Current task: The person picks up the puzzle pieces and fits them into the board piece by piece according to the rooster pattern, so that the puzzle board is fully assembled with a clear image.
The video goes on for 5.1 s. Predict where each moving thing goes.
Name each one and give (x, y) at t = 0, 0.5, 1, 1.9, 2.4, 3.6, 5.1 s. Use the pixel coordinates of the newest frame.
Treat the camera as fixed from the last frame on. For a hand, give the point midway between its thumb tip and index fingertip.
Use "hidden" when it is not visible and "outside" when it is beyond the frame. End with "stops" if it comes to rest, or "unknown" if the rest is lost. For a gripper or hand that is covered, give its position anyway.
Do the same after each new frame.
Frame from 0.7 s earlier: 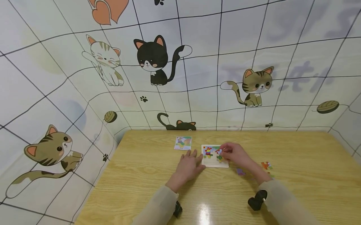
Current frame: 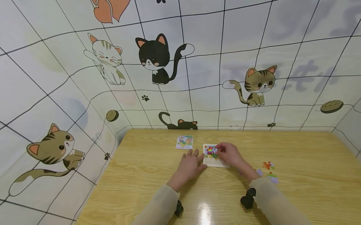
orange puzzle piece: (268, 165) (268, 165) (268, 165) (268, 165) hidden (268, 165) (230, 154)
right hand: (218, 151) (218, 152) (218, 151) (217, 151) (240, 146) (272, 165) (235, 155)

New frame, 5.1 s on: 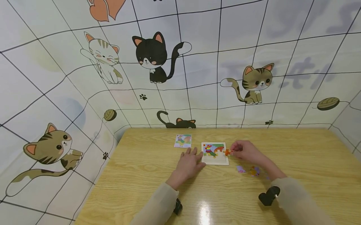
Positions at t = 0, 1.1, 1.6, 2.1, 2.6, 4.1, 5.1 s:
orange puzzle piece: (228, 152) (221, 152) stops
right hand: (233, 153) (225, 152) (225, 153) (223, 152) (222, 152) (222, 153) (245, 158)

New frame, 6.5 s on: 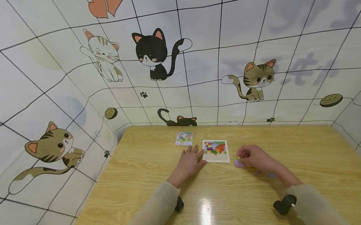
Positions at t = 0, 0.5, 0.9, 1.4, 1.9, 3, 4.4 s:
lilac and pink puzzle piece: (239, 162) (217, 154) (210, 155) stops
right hand: (240, 160) (220, 152) (214, 152) (212, 154) (211, 154) (210, 155) (254, 159)

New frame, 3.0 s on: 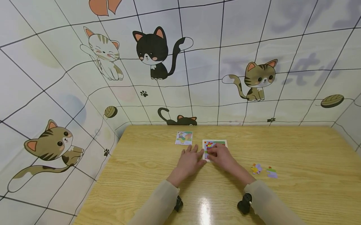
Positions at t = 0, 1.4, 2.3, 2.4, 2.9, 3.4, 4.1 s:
right hand: (210, 155) (254, 159) (260, 169) (259, 169) (258, 170) (260, 169) (259, 167)

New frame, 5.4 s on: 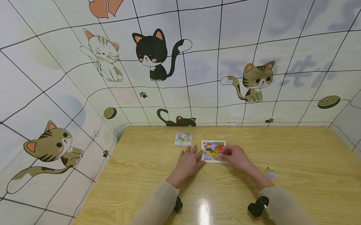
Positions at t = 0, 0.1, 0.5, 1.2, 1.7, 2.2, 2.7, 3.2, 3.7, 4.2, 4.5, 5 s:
right hand: (222, 156) (221, 156) (219, 154) (219, 156) (218, 157) (217, 157) (217, 157) (236, 154) (265, 162) (271, 169) stops

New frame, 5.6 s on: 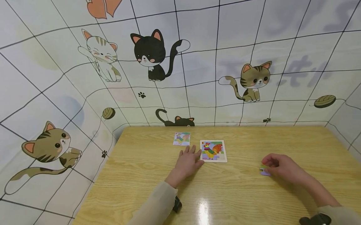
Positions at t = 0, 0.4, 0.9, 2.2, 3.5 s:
lilac and green puzzle piece: (265, 171) (249, 165) (227, 159) (221, 156) (221, 157)
right hand: (265, 168) (251, 162) (230, 156) (222, 154) (224, 156)

